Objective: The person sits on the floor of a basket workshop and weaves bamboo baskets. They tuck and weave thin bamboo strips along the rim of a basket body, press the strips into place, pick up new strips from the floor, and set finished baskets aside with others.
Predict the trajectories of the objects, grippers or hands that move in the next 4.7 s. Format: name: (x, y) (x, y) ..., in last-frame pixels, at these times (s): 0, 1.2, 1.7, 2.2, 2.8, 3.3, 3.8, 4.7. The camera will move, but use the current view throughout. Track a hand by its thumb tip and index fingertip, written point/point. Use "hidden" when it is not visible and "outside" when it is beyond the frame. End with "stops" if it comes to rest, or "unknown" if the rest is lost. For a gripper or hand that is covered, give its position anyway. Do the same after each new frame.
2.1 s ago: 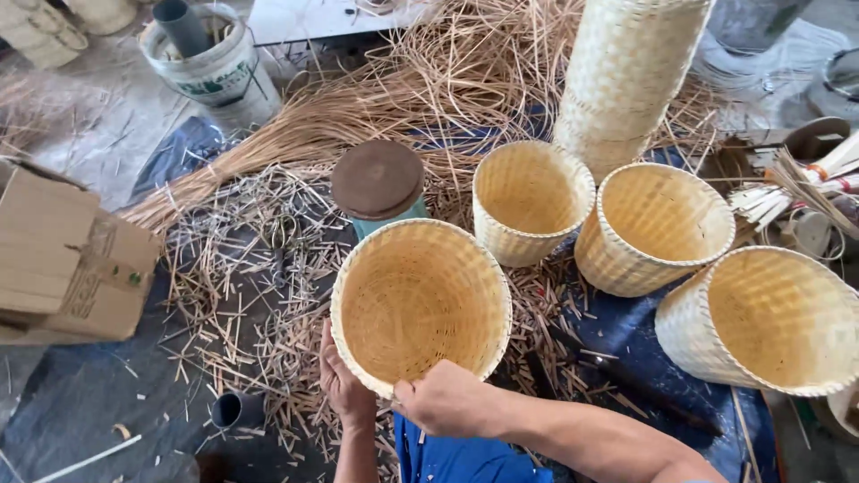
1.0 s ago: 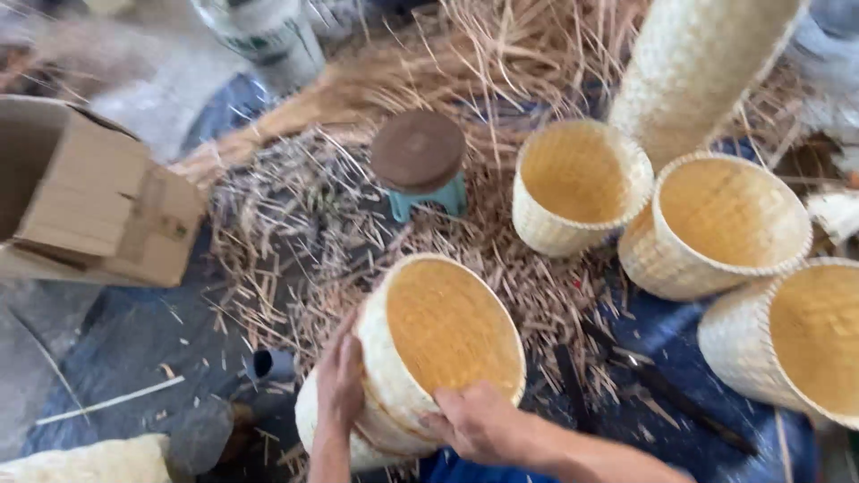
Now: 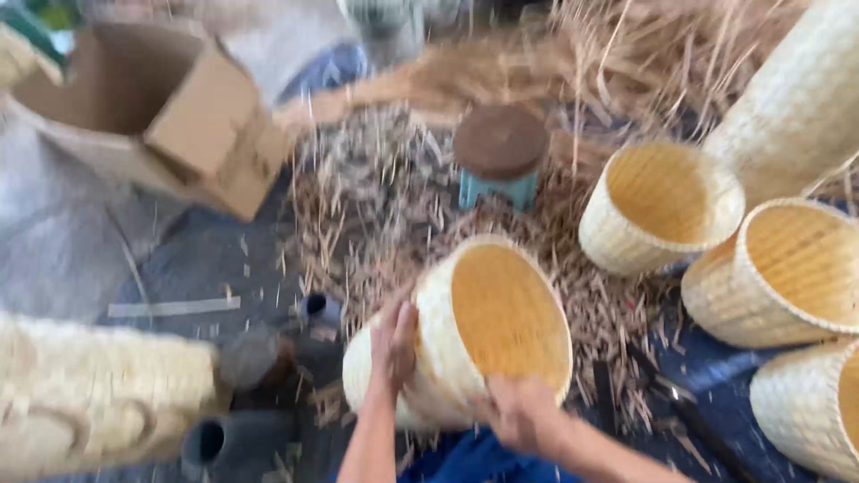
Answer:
woven bamboo basket (outer, gets a handle): (383, 378) (425, 398) (405, 408) (408, 401) (379, 413) (386, 419) (395, 428) (371, 417)
woven bamboo basket (nested inner): (490, 329) (473, 351) (481, 345) (478, 351) (508, 341) (478, 335) (492, 316) (435, 310)
left hand: (404, 308)/(408, 286) (372, 319)/(389, 293) (370, 329)/(382, 304) (369, 328)/(385, 303) (405, 333)/(395, 306) (391, 322)/(388, 303) (435, 385)/(389, 324) (434, 396)/(414, 359)
right hand: (472, 397)/(490, 394) (423, 433)/(441, 431) (444, 437)/(464, 431) (436, 441)/(453, 437) (493, 293)/(484, 291) (491, 400)/(497, 393) (463, 316)/(465, 302) (462, 305)/(457, 279)

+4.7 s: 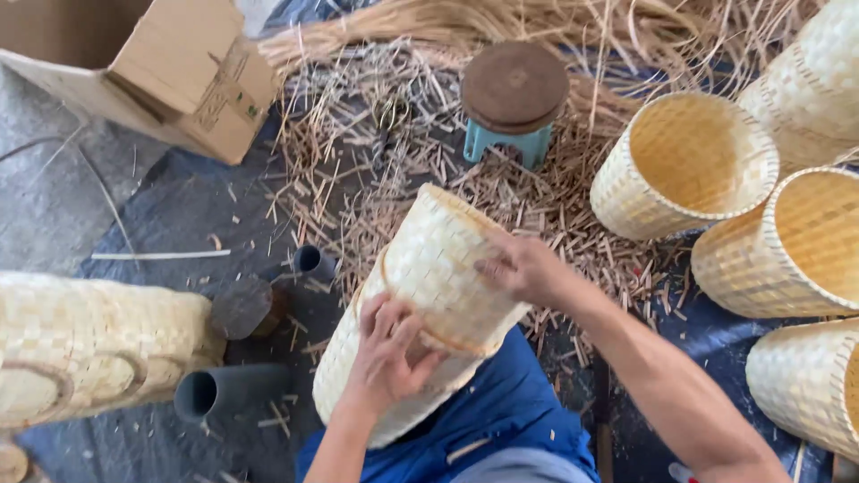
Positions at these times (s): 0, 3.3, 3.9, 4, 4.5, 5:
woven bamboo basket (outer, gets a handle): (376, 378) (402, 333) (449, 335) (446, 342) (459, 340) (448, 392)
woven bamboo basket (nested inner): (450, 275) (789, 133) (689, 165) stops
left hand: (440, 361)/(423, 323) (291, 402)/(310, 362) (357, 391)/(364, 365) (351, 388)/(360, 365) (323, 415)/(384, 379) (300, 452)/(351, 387)
right hand: (478, 272)/(473, 244) (829, 250)/(829, 246) (527, 264)/(498, 285) (522, 269)/(497, 292) (606, 240)/(550, 243) (537, 317)/(510, 328)

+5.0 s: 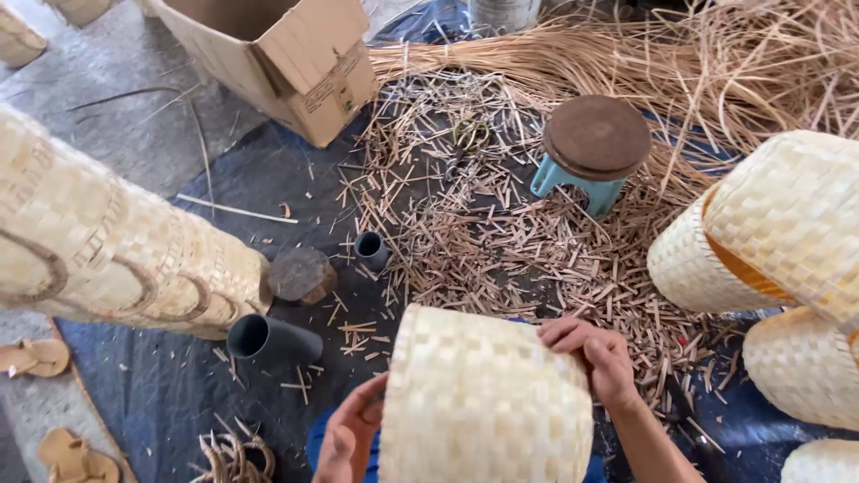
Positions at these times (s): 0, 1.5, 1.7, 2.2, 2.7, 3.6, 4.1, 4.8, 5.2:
woven bamboo basket (outer, gets a handle): (486, 400) (483, 265) (461, 282) (449, 291) (382, 362) (422, 356) (439, 375) (470, 395) (468, 401)
U-shaped rattan handle: hidden outside outside outside outside (595, 360) (536, 335) (530, 276) (571, 256)
U-shaped rattan handle: hidden outside outside outside outside (576, 395) stops
left hand: (339, 426)/(388, 378) outside outside outside outside (392, 346)/(362, 335) (452, 408)/(397, 362) outside/(491, 445) outside/(494, 444)
right hand: (586, 342)/(553, 351) (495, 246)/(502, 252) (498, 260)/(514, 267) (489, 271)/(498, 267) (410, 464)/(388, 427) (572, 363)/(587, 377) (531, 347)/(527, 365) (543, 276)/(532, 219) (590, 244)/(575, 233)

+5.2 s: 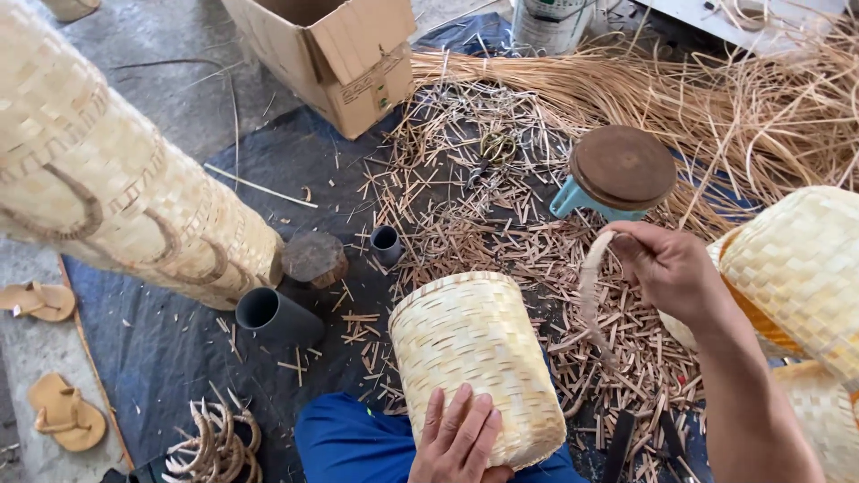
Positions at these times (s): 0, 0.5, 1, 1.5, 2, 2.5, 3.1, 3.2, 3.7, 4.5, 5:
woven bamboo basket (outer, gets a handle): (475, 369) (477, 372) (490, 389) (493, 402) (496, 402) (493, 396) (497, 402) (499, 404) (497, 409) (497, 392) (499, 395)
U-shaped rattan handle: (597, 248) (475, 276) (485, 291) (484, 298) (475, 299) (489, 277) (479, 287) (474, 293) (471, 312) (488, 291) (490, 291)
left hand: (516, 471)/(492, 414) (513, 473)/(497, 424) (451, 384)/(429, 343) (486, 374)/(445, 299) (482, 369)/(439, 301) (474, 376)/(431, 299) (485, 390)/(443, 304) (488, 395)/(448, 305) (483, 400)/(449, 309) (494, 447)/(477, 412) (492, 450)/(480, 420)
right hand: (616, 241)/(603, 230) (497, 274)/(501, 277) (492, 287)/(480, 284) (487, 301)/(474, 292) (478, 301)/(466, 295) (499, 281)/(484, 271) (484, 292)/(473, 280) (476, 298)/(465, 286) (479, 324)/(469, 315) (481, 308)/(487, 300) (483, 306)/(484, 302)

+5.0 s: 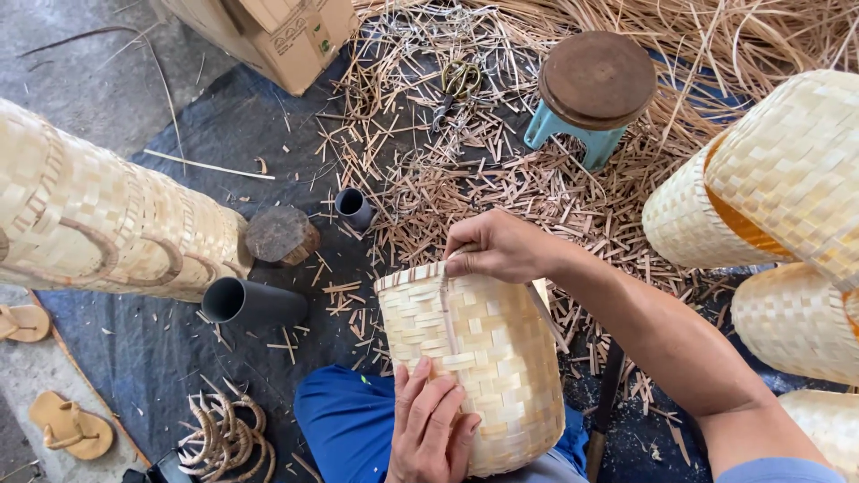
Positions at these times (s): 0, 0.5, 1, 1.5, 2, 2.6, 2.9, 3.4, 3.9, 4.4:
woven bamboo basket (outer, gets a handle): (472, 365) (476, 377) (475, 376) (467, 379) (462, 370) (445, 372) (441, 377) (434, 387) (443, 392) (439, 374)
U-shaped rattan handle: (454, 255) (434, 270) (440, 261) (439, 270) (434, 297) (401, 282) (396, 294) (392, 296) (394, 298) (349, 300)
left hand: (474, 418)/(457, 390) (437, 307)/(411, 262) (445, 312)/(424, 271) (478, 424)/(453, 399) (482, 402)/(444, 389) (371, 293)/(384, 274) (370, 291)/(379, 283) (371, 291)/(370, 288) (368, 295)/(381, 287) (323, 299)/(367, 284)
right hand: (448, 272)/(450, 267) (435, 287)/(435, 278) (437, 276)/(437, 272) (436, 282)/(424, 281) (433, 306)/(423, 302) (458, 296)/(427, 275) (456, 358)/(409, 278) (437, 370)/(400, 276) (435, 340)/(406, 296) (367, 306)/(377, 296)

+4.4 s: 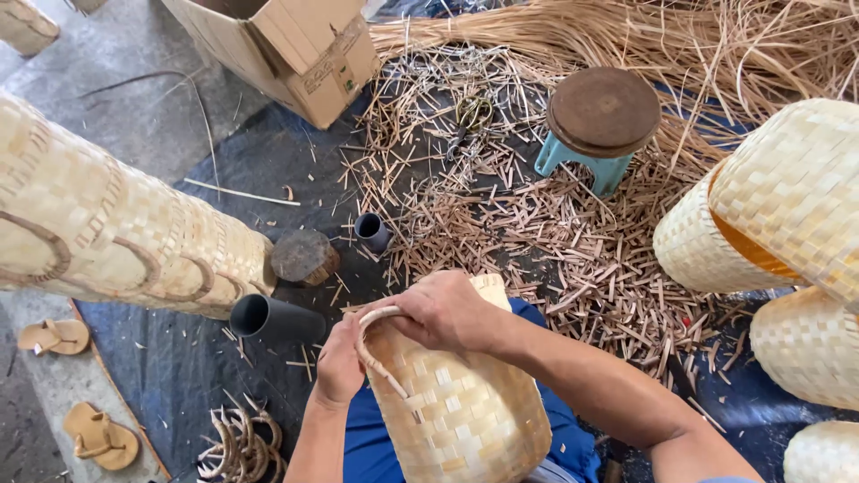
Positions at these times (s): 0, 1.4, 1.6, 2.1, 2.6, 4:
woven bamboo basket (outer, gets a handle): (459, 389) (471, 402) (478, 409) (477, 420) (479, 420) (512, 395)
U-shaped rattan handle: (376, 315) (416, 318) (420, 322) (437, 338) (453, 341) (428, 412)
left hand: (352, 313)/(393, 302) (394, 309)/(429, 305) (402, 313)/(433, 314) (419, 323)/(433, 323) (438, 321)/(443, 322) (430, 419)/(420, 393)
right hand: (392, 320)/(402, 311) (422, 329)/(436, 323) (422, 333)/(449, 325) (438, 349)/(456, 345) (452, 353)/(478, 357) (498, 343)/(461, 301)

